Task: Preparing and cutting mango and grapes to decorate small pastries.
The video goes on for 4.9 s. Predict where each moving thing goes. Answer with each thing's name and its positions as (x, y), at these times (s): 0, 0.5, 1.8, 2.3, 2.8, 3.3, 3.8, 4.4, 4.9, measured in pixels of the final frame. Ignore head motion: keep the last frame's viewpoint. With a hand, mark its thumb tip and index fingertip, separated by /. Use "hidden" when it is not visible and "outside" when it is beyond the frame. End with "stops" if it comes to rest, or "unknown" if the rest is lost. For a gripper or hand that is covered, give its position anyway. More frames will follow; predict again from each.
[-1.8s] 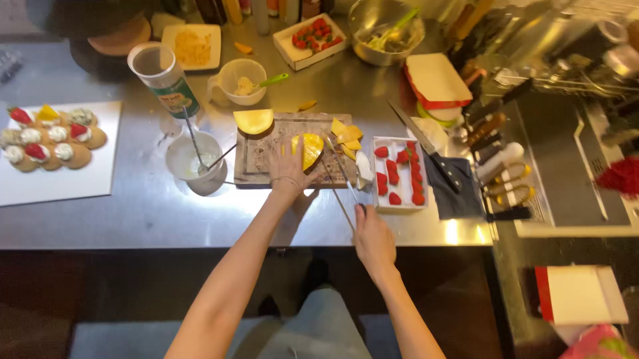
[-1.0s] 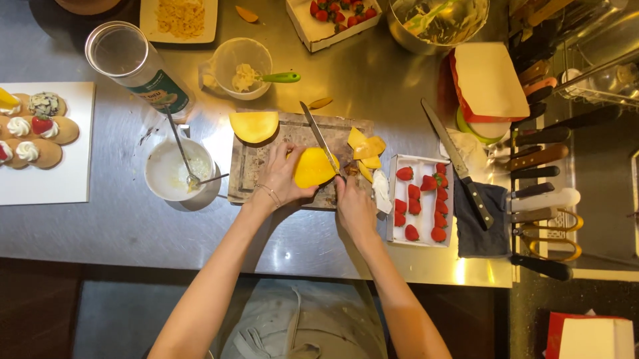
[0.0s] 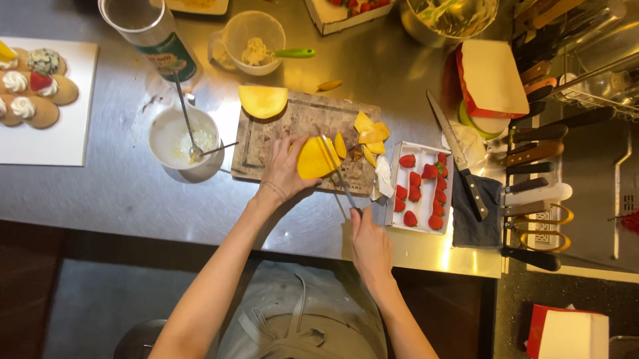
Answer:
black-handled chef's knife: (343, 185) (334, 183) (347, 216) (431, 197) (409, 191) (353, 199) (348, 192) (336, 181) (329, 178)
large mango cheek: (316, 159) (315, 153) (339, 119) stops
small mango wedge: hidden hidden (334, 165) (336, 164) (369, 169) (365, 168) (362, 166) (359, 172) (358, 175)
left hand: (318, 182)/(307, 136) (316, 177)/(305, 135) (341, 136)/(314, 96) (346, 186)/(323, 137) (364, 172)/(359, 142) (329, 130)/(349, 151) (335, 126)/(350, 147) (338, 122)/(354, 146) (320, 119)/(355, 154)
right hand: (352, 213)/(363, 220) (345, 213)/(356, 222) (360, 246)/(370, 250) (416, 238)/(405, 240) (403, 222)/(416, 188) (379, 231)/(387, 197) (379, 224)/(392, 186) (382, 218)/(386, 175) (380, 217)/(384, 170)

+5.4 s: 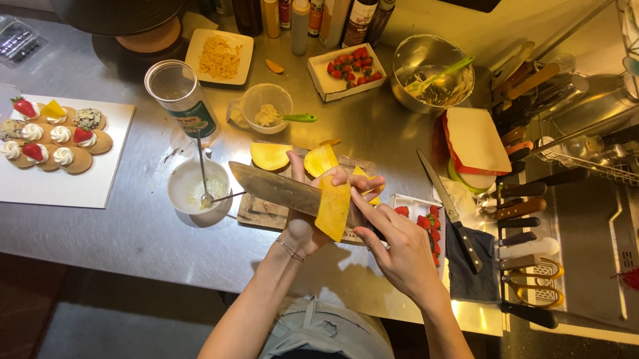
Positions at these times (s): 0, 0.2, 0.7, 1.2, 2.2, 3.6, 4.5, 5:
black-handled chef's knife: (308, 198) (310, 198) (312, 196) (324, 189) (367, 205) (348, 248) (336, 240) (353, 282)
small mango wedge: (326, 208) (323, 212) (315, 224) (316, 217) (318, 209) stops
strip of mango peel: (333, 207) (334, 211) (335, 217) (343, 214) (349, 188) (354, 190) stops
left hand: (288, 154)/(334, 188) (285, 157)/(333, 192) (281, 157)/(334, 196) (317, 185)/(348, 176) (322, 217)/(318, 198) (315, 218)/(312, 203) (312, 220)/(313, 209) (317, 222)/(310, 198)
right hand: (356, 231)/(355, 192) (358, 230)/(356, 191) (361, 228)/(358, 191) (375, 225)/(367, 193) (372, 215)/(370, 212) (362, 278)/(372, 292) (345, 261)/(358, 275) (372, 301)/(382, 307)

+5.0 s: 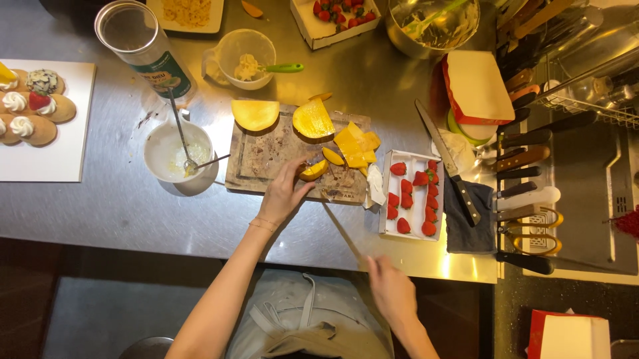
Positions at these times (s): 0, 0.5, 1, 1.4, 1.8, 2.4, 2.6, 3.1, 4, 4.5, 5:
black-handled chef's knife: (349, 242) (416, 197) (433, 210) stops
small mango wedge: (313, 172) (290, 183) (301, 199) (214, 191) (38, 158) (68, 141) (73, 141) (85, 137) (45, 128) (68, 137) (112, 165)
thin wooden glaze brush: (212, 162) (212, 162) (212, 162) (212, 162) (212, 162) (183, 156) (181, 156) (70, 145) (26, 93) outside (132, 165)
left hand: (312, 183)/(304, 158) (299, 188)/(292, 181) (288, 217)/(274, 178) (196, 197)/(231, 191) (17, 159)/(51, 146) (46, 133)/(85, 129) (51, 131)/(87, 121) (50, 131)/(98, 120) (24, 134)/(59, 114) (45, 133)/(74, 112) (91, 166)/(114, 142)
right hand: (369, 260)/(378, 265) (412, 224)/(431, 213) (310, 208)/(305, 181) (218, 201)/(206, 172) (285, 179)/(308, 170) (201, 155)/(203, 159) (194, 155)/(199, 160) (110, 146)/(123, 148) (63, 66)/(81, 86) (0, 182)/(40, 172) (155, 181)/(174, 173)

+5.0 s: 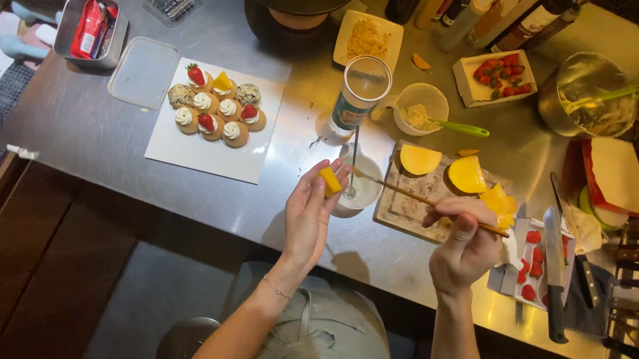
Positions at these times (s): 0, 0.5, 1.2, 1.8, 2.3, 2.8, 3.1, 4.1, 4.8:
black-handled chef's knife: (554, 271) (554, 271) (567, 284) (449, 253) (446, 245) (442, 243) (438, 250) (453, 218) (451, 250)
small mango wedge: (329, 182) (371, 208) (446, 218) (449, 222) (447, 221) (445, 220) (446, 219) (444, 219) (279, 221)
thin wooden glaze brush: (429, 202) (408, 197) stops
left hand: (319, 180)/(329, 161) (379, 213)/(371, 185) (447, 223)/(445, 213) (444, 230)/(448, 214) (442, 228)/(446, 214) (441, 227)/(443, 213) (442, 225)/(446, 211) (449, 235)/(444, 206) (279, 235)/(292, 205)
right hand: (455, 221)/(437, 210) (406, 209)/(407, 228) (550, 294)/(558, 294) (443, 280)/(450, 289) (442, 271)/(448, 280) (440, 270)/(445, 280) (436, 279)/(441, 288) (453, 253)/(475, 252) (288, 230)/(265, 206)

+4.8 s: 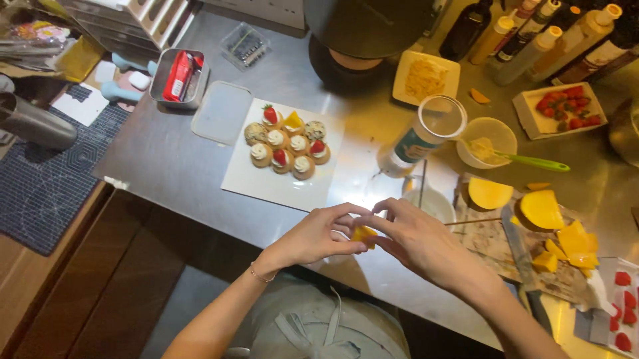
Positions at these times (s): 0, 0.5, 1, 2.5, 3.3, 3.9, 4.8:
small mango wedge: (363, 235) (254, 195) (264, 129) (300, 153) (299, 133) (305, 126) (318, 119)
left hand: (361, 249)/(370, 221) (257, 213)/(275, 181) (206, 160)/(206, 149) (198, 153)/(200, 147) (196, 156)/(200, 149) stops
right hand: (376, 244)/(355, 220) (254, 210)/(253, 195) (274, 142)/(282, 130) (308, 163)/(315, 155) (308, 143)/(314, 134) (316, 137)/(321, 129) (329, 131)/(335, 121)

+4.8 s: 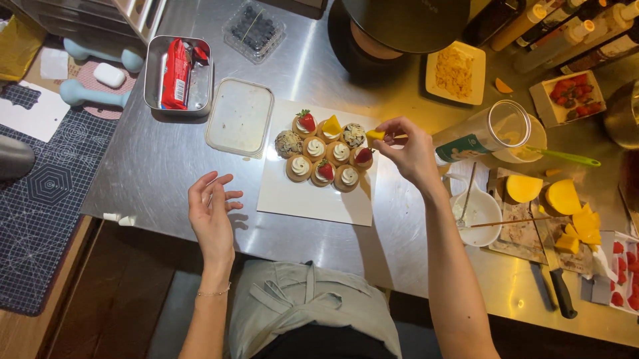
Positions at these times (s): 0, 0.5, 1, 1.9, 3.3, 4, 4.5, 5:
small mango wedge: (375, 135) (368, 129) (344, 144) (292, 162) (325, 175) stops
left hand: (218, 185)/(216, 174) (215, 185)/(214, 174) (215, 184)/(213, 173) (213, 187)/(212, 176) (336, 299)/(341, 287) unknown
right hand: (375, 141)/(380, 131) (371, 135)/(376, 124) (348, 150)/(352, 140) (300, 169)/(299, 159) (400, 264)/(386, 257) outside (577, 225)/(595, 192) (457, 167)/(438, 159)

